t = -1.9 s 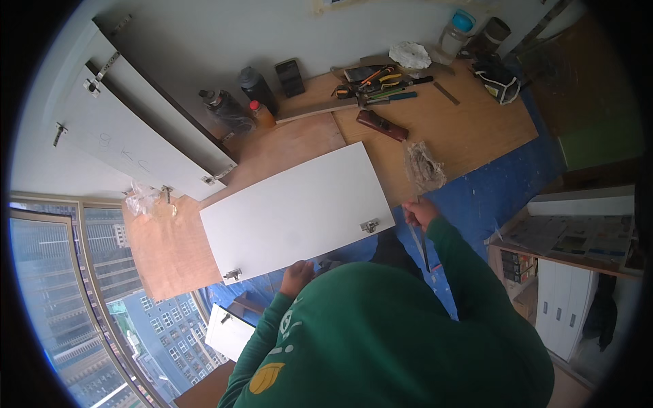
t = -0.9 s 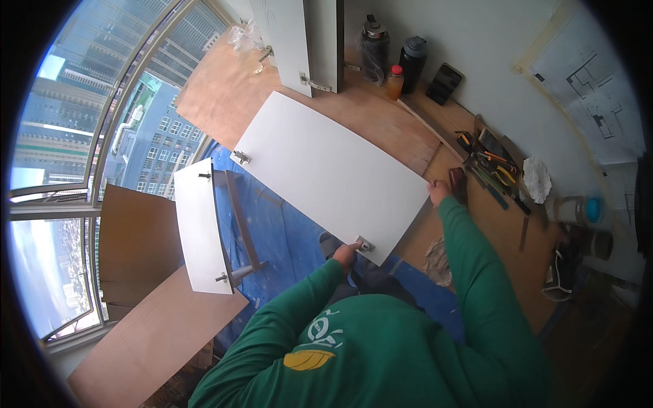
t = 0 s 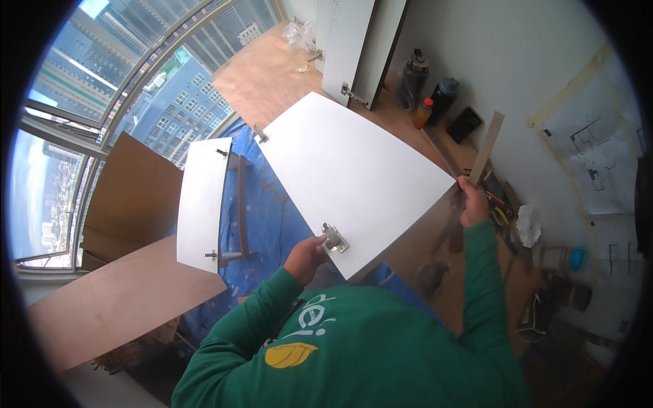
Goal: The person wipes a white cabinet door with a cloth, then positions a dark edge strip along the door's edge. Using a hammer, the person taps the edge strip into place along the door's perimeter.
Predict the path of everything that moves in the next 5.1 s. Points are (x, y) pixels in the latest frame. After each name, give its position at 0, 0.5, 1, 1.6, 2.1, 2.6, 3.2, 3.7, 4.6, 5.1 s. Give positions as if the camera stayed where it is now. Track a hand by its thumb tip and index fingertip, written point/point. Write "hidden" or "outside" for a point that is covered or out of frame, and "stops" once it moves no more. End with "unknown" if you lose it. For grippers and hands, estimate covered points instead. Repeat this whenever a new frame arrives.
dark edge strip: (473, 182) (455, 208) (450, 233) (442, 262) (429, 240) (422, 239) (389, 294) (400, 270) (399, 257) (404, 251)
left hand: (323, 237)/(337, 239) (350, 246)/(356, 252) (344, 247)/(350, 252) (345, 247)/(349, 253) (338, 256)/(338, 259) (329, 254)/(327, 257) (356, 217)/(351, 222) (411, 231)/(406, 234) (437, 220)/(432, 219) (436, 214)/(431, 210)
right hand: (464, 177)/(457, 181) (446, 202)/(444, 208) (436, 211)/(436, 217) (435, 253)/(434, 254) (424, 240)/(419, 241) (422, 230)/(405, 233) (417, 270)/(406, 266) (384, 284)/(393, 283) (368, 282)/(381, 283) (377, 279)/(385, 278)

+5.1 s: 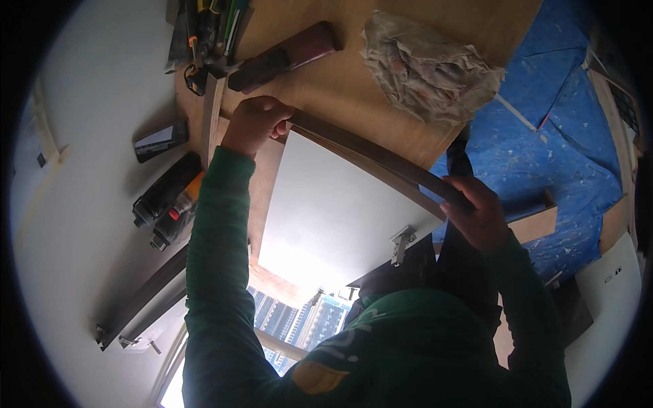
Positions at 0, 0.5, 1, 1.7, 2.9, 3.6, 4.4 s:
right hand: (446, 206)/(447, 179) (444, 208)/(446, 182) (441, 209)/(442, 183) (439, 210)/(439, 184) (431, 214)/(433, 190) (431, 214)/(431, 190) (434, 215)/(436, 194)

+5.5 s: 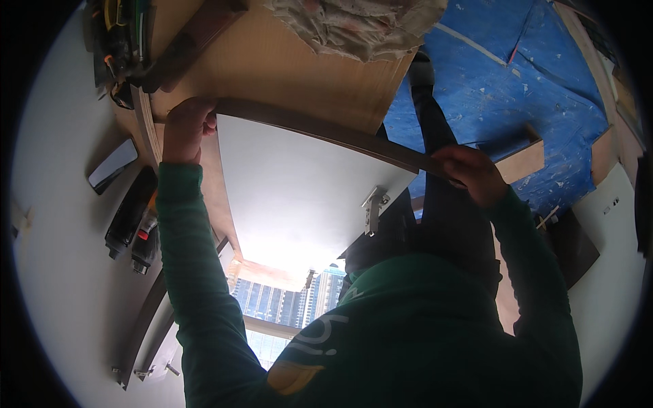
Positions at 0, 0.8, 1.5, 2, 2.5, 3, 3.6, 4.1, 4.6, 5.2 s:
dark edge strip: (337, 133) (332, 132) (332, 134) (335, 132) (335, 133) (334, 133) (318, 127) (317, 122) (316, 120) (305, 114)
left hand: (206, 101)/(212, 111) (214, 100)/(218, 105) (213, 101)/(217, 106) (211, 99)/(213, 109) (210, 101)/(213, 108) (210, 100)/(213, 109) (222, 101)/(222, 107) (228, 101)/(223, 105) (231, 109)/(228, 100) (225, 108)/(225, 95)
right hand: (446, 165)/(432, 165) (427, 183)/(429, 167) (426, 184)/(428, 170) (424, 183)/(425, 168) (423, 184)/(424, 168) (425, 185)/(425, 165) (381, 161)/(384, 140) (386, 157)/(387, 138) (384, 153)/(385, 134) (386, 151)/(387, 131)

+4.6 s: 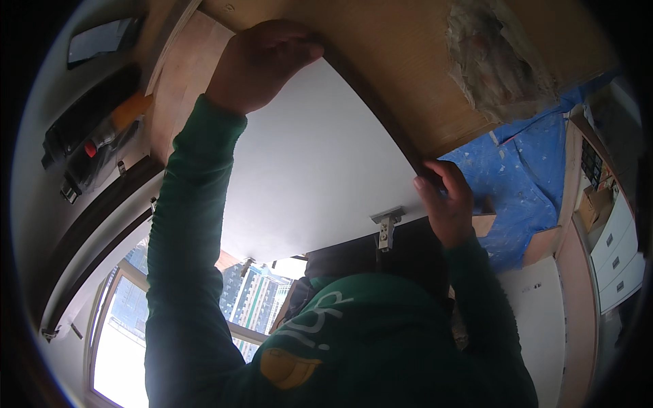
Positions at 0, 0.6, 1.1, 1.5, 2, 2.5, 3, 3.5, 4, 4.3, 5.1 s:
dark edge strip: (389, 120) (377, 109) (375, 115) (376, 113) (375, 116) (372, 115) (364, 113) (342, 115) (354, 120) (357, 124) (403, 123)
left hand: (314, 52)/(309, 40) (311, 47)/(312, 34) (313, 57)/(317, 34) (314, 37)/(309, 32) (318, 30)/(310, 48) (314, 33)/(305, 46) (288, 15)/(288, 25) (262, 17)/(273, 20) (268, 17)/(278, 20) (264, 15)/(274, 19) (260, 14)/(270, 18)
right hand: (419, 180)/(427, 164) (423, 179)/(431, 163) (400, 143)/(407, 120) (397, 141)/(408, 119) (397, 140)/(405, 118) (398, 149)/(397, 118) (389, 154)/(389, 115) (343, 94)/(339, 54) (334, 77)/(320, 38) (376, 105)/(352, 70) (447, 228)/(447, 198)

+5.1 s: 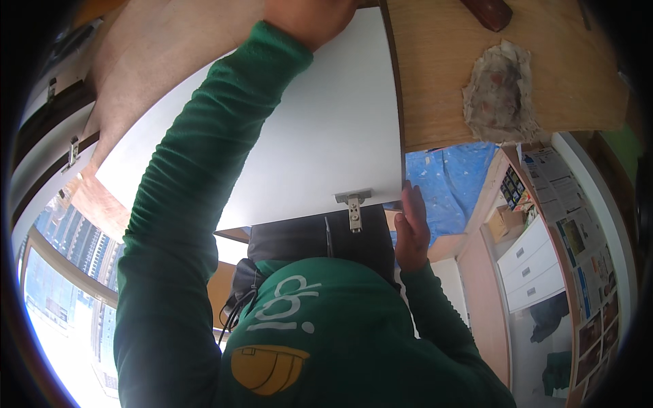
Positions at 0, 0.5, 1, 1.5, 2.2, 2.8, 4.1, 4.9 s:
white cabinet door with hinges: (276, 141) (276, 141) (276, 141) (254, 146) (242, 149) (246, 150) hidden (246, 144)
dark edge strip: (401, 112) (396, 113) (385, 109) (399, 121) stops
claw hammer with teal handle: hidden hidden hidden hidden outside (554, 43) (441, 74) (423, 82)
left hand: outside outside (264, 23)/(263, 15) (288, 29)/(273, 7) (304, 23)/outside (305, 21)/outside unknown
right hand: (400, 217)/(405, 189) (405, 209)/(409, 188) (399, 169)/(394, 168) (432, 150)/(430, 163) unknown

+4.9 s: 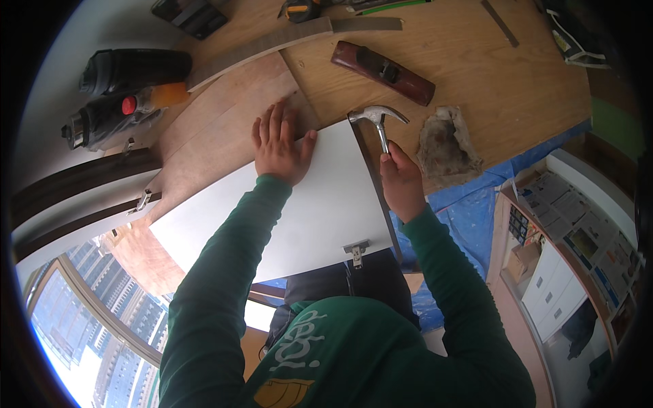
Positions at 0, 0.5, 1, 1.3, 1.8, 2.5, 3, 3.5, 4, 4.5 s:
white cabinet door with hinges: (281, 211) (292, 212) (295, 213) (294, 211) (292, 219) (290, 223) (285, 222) (281, 222) stops
claw hammer with teal handle: (388, 158) (408, 160) (416, 178) (420, 226) (420, 254) (423, 261) (417, 241) (416, 241) (415, 242) (416, 234)
left hand: (310, 132)/(293, 108) (351, 165)/(359, 143) (352, 185)/(364, 163) (326, 168)/(326, 134) (322, 158)/(323, 126) (328, 161)/(320, 119) (331, 162)/(323, 120) (331, 161)/(325, 122) unknown
right hand: (386, 152)/(381, 156) (408, 149)/(402, 163) (418, 166)/(407, 164) (418, 202)/(409, 206) (418, 228)/(416, 244) (411, 239)/(414, 252) (404, 217)/(405, 226) (403, 218)/(406, 229) (415, 206)/(415, 223) (401, 211)/(408, 227)

